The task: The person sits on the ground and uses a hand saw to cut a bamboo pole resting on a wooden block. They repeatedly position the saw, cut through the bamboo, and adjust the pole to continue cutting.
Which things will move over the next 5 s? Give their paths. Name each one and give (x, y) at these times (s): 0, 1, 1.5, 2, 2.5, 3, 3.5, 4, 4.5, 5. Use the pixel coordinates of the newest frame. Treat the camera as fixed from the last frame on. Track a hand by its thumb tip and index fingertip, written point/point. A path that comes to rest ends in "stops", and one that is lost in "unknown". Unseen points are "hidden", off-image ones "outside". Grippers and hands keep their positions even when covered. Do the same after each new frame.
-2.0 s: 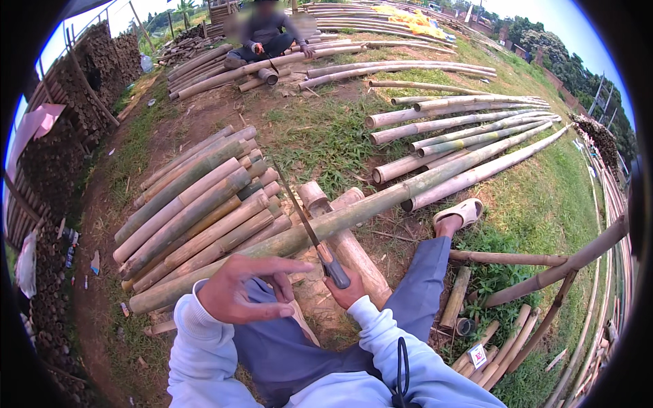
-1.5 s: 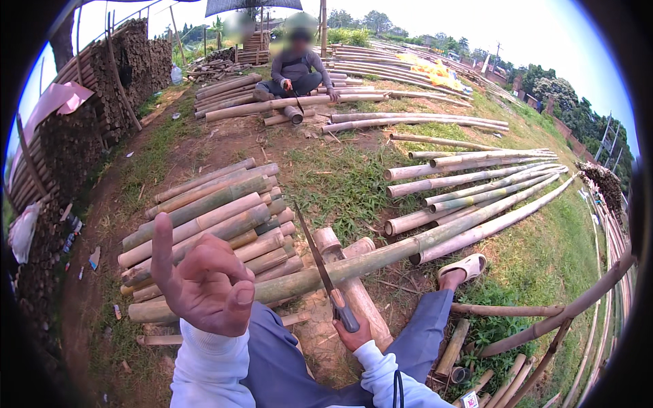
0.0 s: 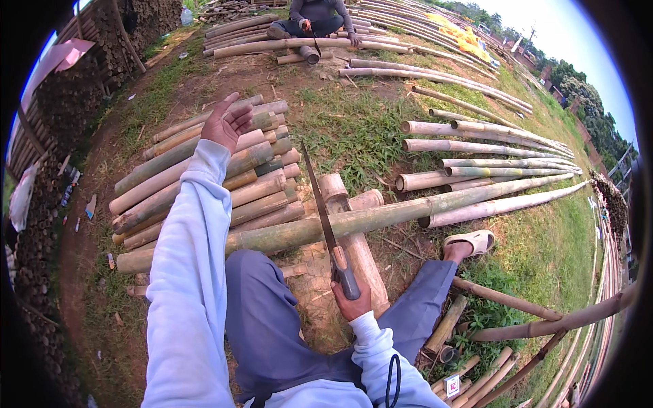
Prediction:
left hand: (231, 97)/(243, 93) (205, 110)/(185, 100) (275, 184)/(271, 167) (267, 181)/(253, 158) (256, 128)/(212, 103) (236, 156)/(205, 140) (246, 146)/(211, 124) (245, 148)/(215, 129) (247, 152)/(218, 131) (257, 154)/(225, 132)

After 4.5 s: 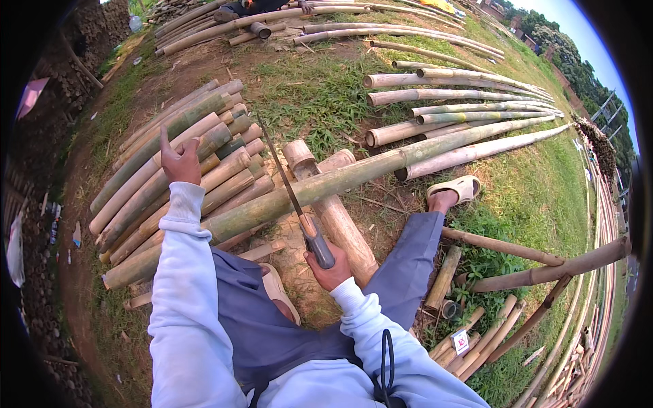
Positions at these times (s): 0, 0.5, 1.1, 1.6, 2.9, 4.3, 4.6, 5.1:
hand saw: (296, 206) (295, 207) (304, 205) (296, 208) (290, 208) (309, 233) (307, 212) (298, 204)
left hand: (194, 140)/(164, 127) (200, 139)/(167, 126) (191, 96)/(163, 86) (269, 203)/(268, 180) (251, 228)/(244, 203) (338, 179)/(324, 131) (314, 138)/(274, 79) (268, 179)/(252, 147)

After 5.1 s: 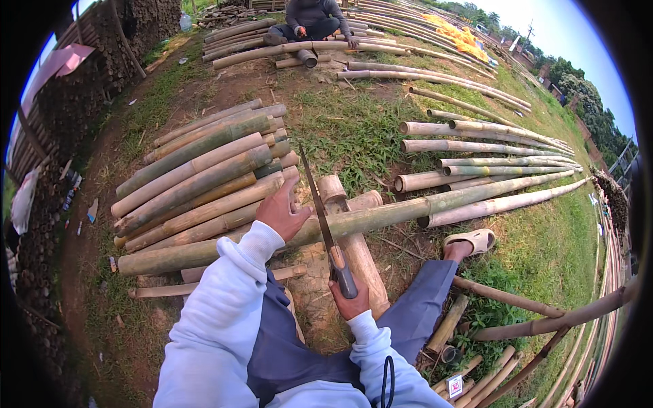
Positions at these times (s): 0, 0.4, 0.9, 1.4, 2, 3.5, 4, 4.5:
left hand: (307, 208)/(296, 175) (283, 166)/(267, 138) (274, 143)/(250, 118) (276, 249)/(270, 246) (262, 243)/(255, 243) (321, 196)/(319, 163) (328, 201)/(327, 168) (325, 204)/(325, 172)

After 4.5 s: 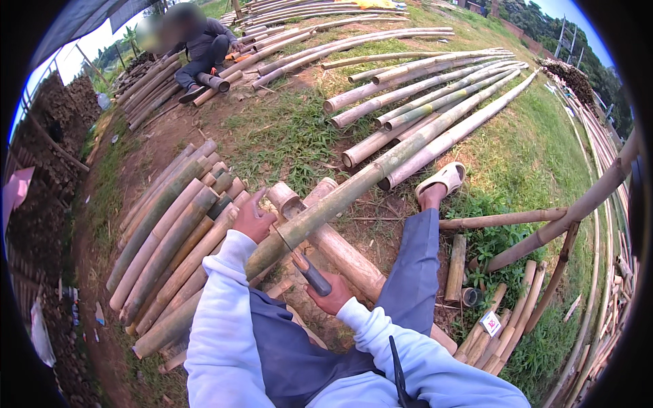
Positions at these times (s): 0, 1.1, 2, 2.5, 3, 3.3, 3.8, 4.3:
left hand: (272, 218)/(262, 188) (266, 251)/(265, 230) (247, 266)/(243, 255) (250, 263)/(246, 252) (247, 267)/(243, 256) (251, 266)/(246, 256) (258, 259)/(252, 246) (250, 266)/(243, 252)
right hand: (305, 288)/(308, 277) (307, 289)/(309, 279) (309, 287)/(310, 276) (310, 286)/(312, 277) (309, 288)/(311, 278) (310, 286)/(313, 279) (318, 277)/(321, 273) (314, 282)/(318, 275)

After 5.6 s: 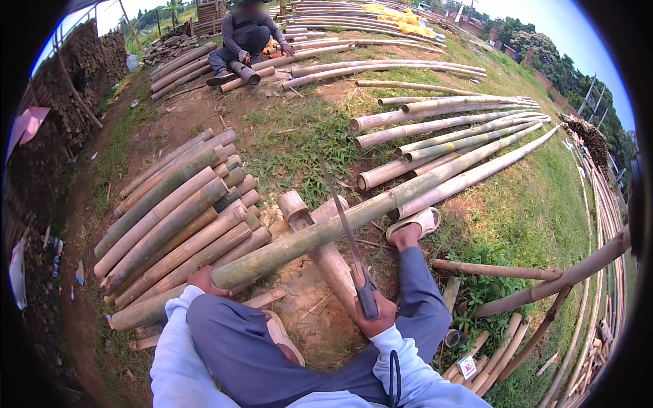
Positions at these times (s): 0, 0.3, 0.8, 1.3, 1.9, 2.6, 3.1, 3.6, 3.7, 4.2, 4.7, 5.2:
hand saw: (353, 247) (356, 250) (332, 248) (316, 255) (316, 263) (339, 242) (335, 235) (336, 240) stops
left hand: (230, 295)/(212, 273) (233, 292)/(215, 269) (235, 289)/(216, 263) (213, 292)/(234, 285) (208, 295)/(188, 269) (194, 273)/(187, 271) (189, 274)/(183, 273) (169, 280)/(169, 281) (167, 279)/(168, 279) (166, 278)/(166, 281) (167, 279)/(166, 281) (172, 279)/(170, 281)
right hand: (359, 297)/(366, 296) (361, 306)/(367, 304) (347, 308)/(353, 303) (346, 329)/(353, 326) (342, 328)/(349, 324) (354, 307)/(354, 302) (357, 297)/(361, 283) (385, 247)/(384, 240) (380, 258)/(380, 249) (379, 266)/(377, 254) (372, 258)/(378, 248) (371, 267)/(377, 258)

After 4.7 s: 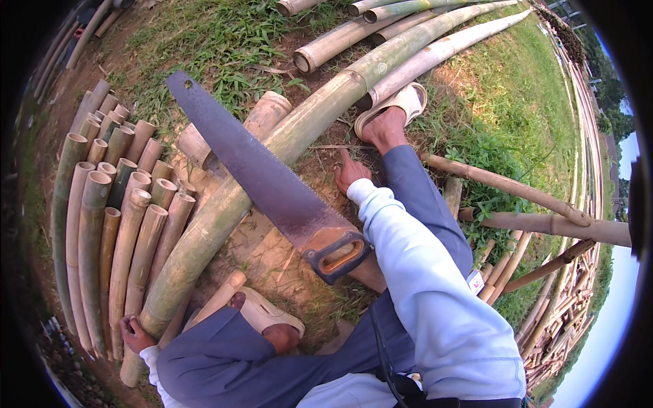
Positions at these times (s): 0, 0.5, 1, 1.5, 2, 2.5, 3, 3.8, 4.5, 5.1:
left hand: (130, 317)/(131, 318) (132, 315)/(133, 316) (131, 311)/(132, 311) (133, 311)/(133, 312) (135, 299)/(133, 300) (133, 294)/(132, 296) (135, 296)/(135, 299) (138, 288)/(137, 291) (137, 296)/(136, 298) (136, 299)/(136, 301)
right hand: (338, 169)/(343, 151) (341, 180)/(344, 164) (346, 189)/(342, 171) (337, 162)/(338, 159) (399, 188)/(415, 155) (406, 220)/(429, 175) (405, 220)/(429, 175) unknown

